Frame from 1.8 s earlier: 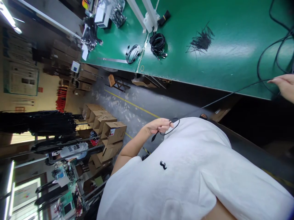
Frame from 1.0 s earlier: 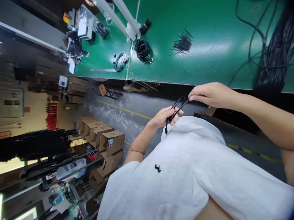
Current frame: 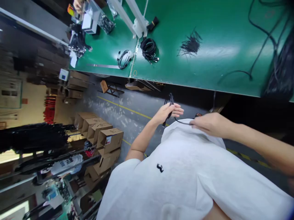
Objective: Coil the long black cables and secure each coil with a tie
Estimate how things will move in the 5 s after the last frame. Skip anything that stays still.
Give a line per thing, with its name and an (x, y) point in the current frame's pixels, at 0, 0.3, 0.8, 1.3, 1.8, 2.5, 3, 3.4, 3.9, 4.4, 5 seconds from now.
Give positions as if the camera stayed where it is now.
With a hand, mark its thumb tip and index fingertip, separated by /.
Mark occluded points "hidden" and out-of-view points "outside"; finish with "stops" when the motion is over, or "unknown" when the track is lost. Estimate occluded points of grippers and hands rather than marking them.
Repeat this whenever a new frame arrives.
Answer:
long black cable: (171, 109) (186, 116) (167, 111) (182, 105) (191, 114) (158, 107) (193, 118) (160, 104) (181, 110) (167, 108) (167, 108)
left hand: (174, 104)/(177, 106) (183, 112)/(186, 119) (155, 105)/(159, 108) (189, 108)/(193, 109) (189, 108)/(192, 114) (153, 100)/(157, 96) (192, 119)/(195, 124) (150, 99)/(154, 94) (185, 112)/(186, 114) (150, 104)/(155, 101) (179, 110)/(179, 111)

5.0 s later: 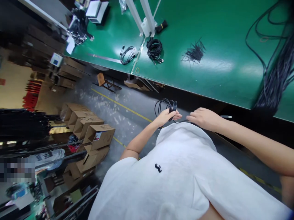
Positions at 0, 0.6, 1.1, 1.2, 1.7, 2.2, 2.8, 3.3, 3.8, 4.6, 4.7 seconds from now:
long black cable: (167, 109) (178, 124) (172, 123) (173, 119) (176, 98) (177, 81) (173, 77) (183, 78) (178, 81) (176, 87) (177, 88)
black twist tie: hidden hidden hidden hidden hidden hidden (197, 68) (189, 88) (177, 86) (174, 89) (175, 90)
left hand: (178, 112)/(178, 113) (183, 123)/(182, 129) (172, 116)/(167, 123) (172, 112)/(167, 120) (176, 91)/(174, 100) (176, 75)/(175, 85) (175, 74)/(175, 85) (188, 70)/(187, 84) (177, 82)/(177, 84) (178, 92)/(175, 84) (179, 93)/(177, 85)
right hand: (190, 120)/(191, 122) (180, 117)/(179, 119) (174, 117)/(174, 117) (175, 115)/(175, 113) (175, 93)/(178, 94) (178, 79)/(179, 86) (195, 68)/(198, 69) (190, 87)/(189, 90) (178, 85)/(178, 88) (178, 88)/(180, 92) (179, 89)/(181, 93)

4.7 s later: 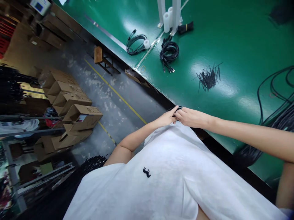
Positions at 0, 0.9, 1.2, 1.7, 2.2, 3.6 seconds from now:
long black cable: (178, 112) (181, 109) (191, 99) (199, 97) (196, 99) (168, 55)
left hand: (178, 118)/(179, 106) (187, 104)/(187, 97) (187, 104)/(190, 97) (189, 107)/(193, 98) (188, 104)/(191, 102) (161, 58)/(158, 53)
right hand: (180, 117)/(180, 119) (187, 101)/(189, 101) (190, 98)/(191, 98) (190, 101)/(191, 102) (189, 99)/(188, 103) (178, 117)/(176, 120)

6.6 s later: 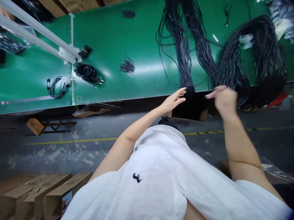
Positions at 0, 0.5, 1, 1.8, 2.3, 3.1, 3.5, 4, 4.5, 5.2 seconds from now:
long black cable: hidden (196, 99) (158, 104) (146, 122) (145, 118) (144, 119) (121, 119) (149, 120) (122, 117) (135, 110)
left hand: (185, 99)/(187, 89) (182, 115)/(180, 119) (146, 114)/(149, 115) (148, 118)/(154, 119) (147, 114)/(151, 114) (148, 119)/(153, 121) (103, 115)/(108, 111) (149, 120)/(154, 124) (102, 117)/(104, 110) (139, 112)/(142, 114)

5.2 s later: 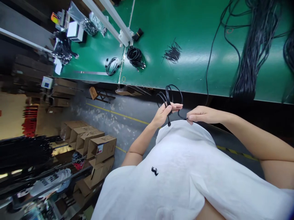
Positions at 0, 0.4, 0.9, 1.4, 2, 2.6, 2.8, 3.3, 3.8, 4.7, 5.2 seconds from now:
long black cable: (170, 101) (178, 113) (178, 118) (147, 109) (175, 119) (158, 110) (173, 116) (173, 114) (159, 110) (172, 122) (167, 120)
left hand: (174, 104)/(175, 108) (181, 118)/(185, 121) (182, 121)/(186, 125) (137, 102)/(140, 97) (178, 125)/(183, 128) (166, 107)/(168, 108) (180, 121)/(182, 122) (176, 123)/(180, 121) (155, 107)/(159, 105) (172, 120)/(171, 126) (162, 112)/(160, 121)
right hand: (187, 120)/(192, 126) (189, 111)/(193, 116) (186, 113)/(191, 117) (202, 116)/(205, 119) (185, 110)/(188, 114) (185, 127)/(187, 127) (182, 118)/(187, 120) (201, 104)/(200, 108) (207, 113)/(208, 113) (173, 114)/(174, 116) (170, 116)/(167, 112)

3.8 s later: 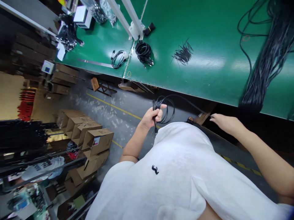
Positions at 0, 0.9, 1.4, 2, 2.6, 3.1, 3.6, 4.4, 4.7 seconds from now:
long black cable: (163, 110) (177, 124) (171, 123) (169, 103) (159, 90) (159, 83) (163, 80) (160, 92) (156, 92)
black twist tie: hidden hidden hidden hidden (190, 64) (193, 62) (182, 96) (166, 93) (163, 90)
left hand: (161, 108)/(165, 106) (178, 123)/(175, 129) (167, 113)/(164, 122) (164, 97)/(165, 105) (160, 87)/(162, 94) (164, 79)/(165, 88) (169, 79)/(170, 86) (161, 86)/(163, 91) (164, 91)/(166, 93)
right hand: (211, 119)/(212, 120) (178, 117)/(179, 118) (175, 119)/(171, 114) (173, 100)/(174, 104) (192, 63)/(192, 63) (194, 63)/(195, 64) (183, 95)/(185, 97) (166, 92)/(168, 95) (166, 91)/(165, 94)

